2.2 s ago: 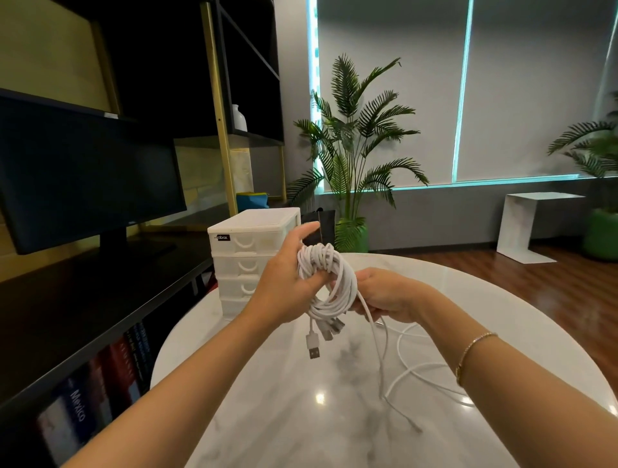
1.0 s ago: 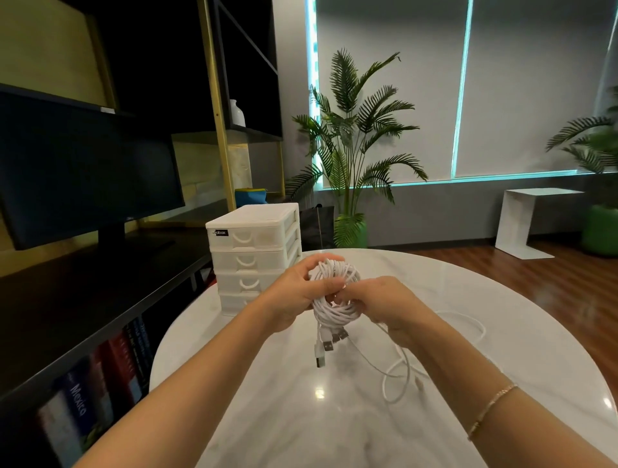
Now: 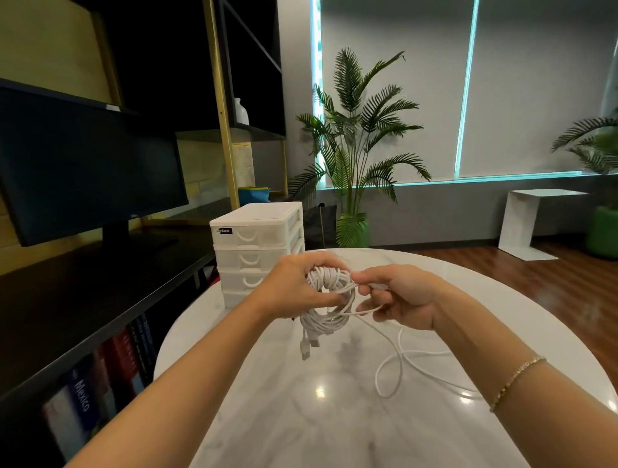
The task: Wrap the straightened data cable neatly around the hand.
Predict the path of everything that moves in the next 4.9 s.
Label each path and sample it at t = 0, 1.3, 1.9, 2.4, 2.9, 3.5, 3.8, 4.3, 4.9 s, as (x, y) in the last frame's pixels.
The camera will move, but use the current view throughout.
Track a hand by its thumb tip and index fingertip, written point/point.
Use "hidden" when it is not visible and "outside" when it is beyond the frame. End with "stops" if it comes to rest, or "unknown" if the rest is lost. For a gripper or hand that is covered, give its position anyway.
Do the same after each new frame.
coiled bundle of white data cables: (328, 299) (318, 320) (315, 304) (327, 310) (323, 292) (329, 287) (319, 293) (314, 317) (333, 313)
left hand: (350, 298)/(353, 268) (340, 315)/(342, 292) (335, 292)/(342, 271) (349, 297)/(362, 273) (341, 276)/(340, 259) (350, 269)/(338, 261) (331, 271)/(327, 257) (326, 314)/(340, 289) (350, 308)/(360, 278)
right hand: (348, 278)/(361, 292) (373, 245)/(382, 255) (340, 292)/(334, 294) (330, 284)/(334, 293) (337, 293)/(331, 295) (334, 291)/(330, 303) (349, 285)/(342, 298) (367, 257)/(368, 265) (343, 294)/(335, 299)

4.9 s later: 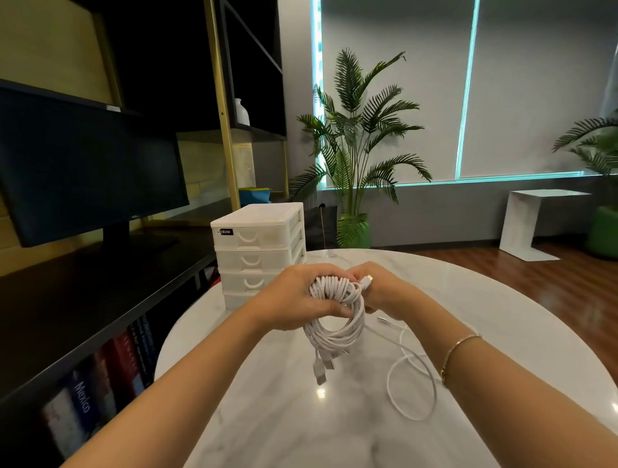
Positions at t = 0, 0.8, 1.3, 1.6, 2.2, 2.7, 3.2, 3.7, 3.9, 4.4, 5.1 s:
coiled bundle of white data cables: (335, 315) (326, 290) (323, 297) (319, 319) (340, 311) (328, 306) (333, 312) (341, 311) (347, 312) (347, 313) (346, 318)
left hand: (353, 310)/(362, 280) (345, 277)/(331, 266) (337, 285)/(334, 267) (335, 313)/(339, 289) (352, 308)/(356, 267) (337, 301)/(330, 285) (343, 306)/(339, 294) (350, 298)/(347, 294) (361, 304)/(348, 285) (358, 302)/(350, 286) (359, 311)/(352, 294)
right hand: (345, 295)/(337, 301) (334, 283)/(336, 285) (343, 291)/(338, 310) (357, 270)/(361, 289) (339, 290)/(334, 297) (329, 304)/(331, 307) (338, 310)/(355, 303) (345, 317)/(336, 324) (346, 327)/(338, 324) (340, 326)/(341, 305) (349, 336)/(334, 319)

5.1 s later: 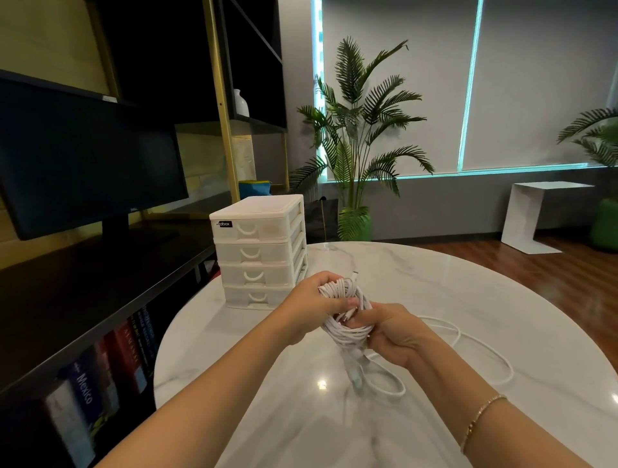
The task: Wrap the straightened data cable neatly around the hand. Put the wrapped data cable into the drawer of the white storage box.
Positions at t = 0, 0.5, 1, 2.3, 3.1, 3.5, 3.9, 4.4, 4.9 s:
coiled bundle of white data cables: (347, 311) (345, 307) (351, 305) (293, 282) (294, 295) (269, 297) (273, 286) (299, 282) (295, 301)
left hand: (360, 303)/(353, 287) (354, 299)/(353, 281) (363, 299)/(357, 273) (309, 276)/(297, 247) (307, 283)/(293, 263) (276, 282)/(267, 265) (281, 272)/(268, 254) (307, 274)/(298, 255) (302, 285)/(292, 266)
right hand: (349, 329)/(334, 312) (348, 313)/(336, 289) (351, 314)/(355, 287) (411, 261)/(377, 252) (487, 328)/(510, 302) (571, 312)/(564, 317) (476, 323)/(507, 302) (291, 304)/(289, 331) (414, 277)/(411, 292)

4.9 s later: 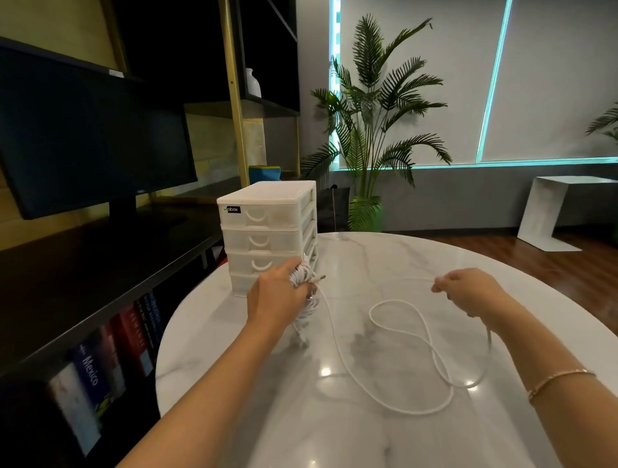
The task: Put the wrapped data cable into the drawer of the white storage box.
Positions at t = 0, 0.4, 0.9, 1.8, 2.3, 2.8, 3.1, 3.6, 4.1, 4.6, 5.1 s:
coiled bundle of white data cables: (306, 293) (324, 298) (352, 295) (367, 305) (361, 300) (362, 301) (363, 301) (354, 297) (346, 287) (327, 282) (322, 284)
left hand: (314, 277)/(304, 256) (331, 280)/(323, 264) (353, 282)/(351, 261) (379, 305)/(370, 277) (367, 289)/(362, 273) (367, 290)/(361, 276) (369, 290)/(360, 276) (360, 287)/(348, 275) (359, 279)/(345, 272) (329, 280)/(322, 256) (326, 280)/(320, 263)
right hand: (436, 274)/(432, 289) (431, 276)/(462, 276) (355, 292)/(368, 314) (378, 274)/(379, 285) (370, 305)/(368, 316) (375, 314)/(367, 319) (381, 293)/(379, 297) (376, 299)/(374, 295) (357, 288)/(355, 297) (379, 306)/(380, 306) (498, 330)/(503, 336)

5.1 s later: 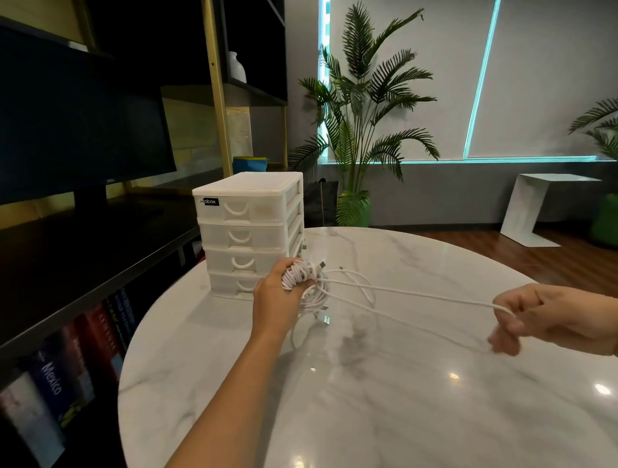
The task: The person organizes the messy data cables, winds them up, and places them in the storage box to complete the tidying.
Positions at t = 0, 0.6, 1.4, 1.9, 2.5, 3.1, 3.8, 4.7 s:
coiled bundle of white data cables: (307, 286) (292, 284) (305, 284) (305, 284) (303, 285) (338, 307) (316, 278) (322, 283)
left hand: (311, 280)/(306, 262) (298, 270)/(286, 264) (310, 267)/(295, 265) (308, 268)/(293, 262) (306, 270)/(292, 265) (350, 307)/(353, 286) (317, 269)/(311, 264) (323, 280)/(319, 271)
right hand: (501, 340)/(505, 344) (515, 298)/(527, 300) (428, 322)/(441, 309) (347, 277)/(346, 294) (488, 289)/(507, 288) (362, 256)/(369, 261) (341, 276)/(331, 272) (354, 309)/(369, 320)

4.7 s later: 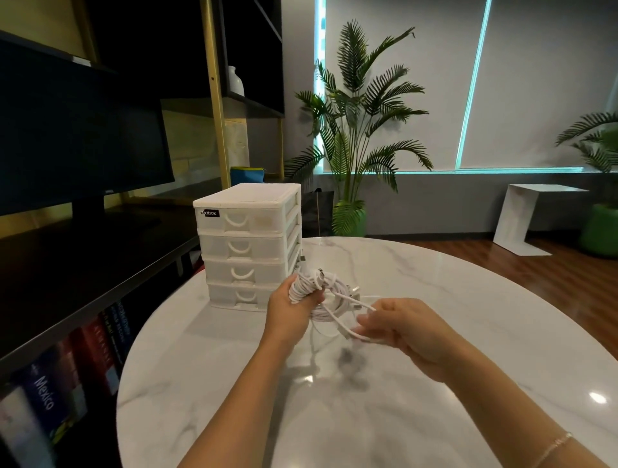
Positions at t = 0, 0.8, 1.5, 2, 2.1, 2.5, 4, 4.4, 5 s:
coiled bundle of white data cables: (322, 294) (319, 296) (324, 292) (306, 294) (301, 294) (277, 282) (251, 312) (238, 298) (288, 308)
left hand: (322, 291)/(319, 282) (307, 284)/(308, 275) (312, 288)/(316, 279) (290, 300)/(298, 281) (285, 299)/(291, 281) (256, 283)/(262, 262) (267, 314)/(258, 302) (259, 289)/(241, 287) (304, 286)/(294, 285)
right hand: (354, 320)/(369, 331) (401, 343)/(407, 335) (338, 333)/(327, 321) (446, 254)/(447, 254) (516, 216)/(486, 225) (495, 312)/(521, 368) unknown

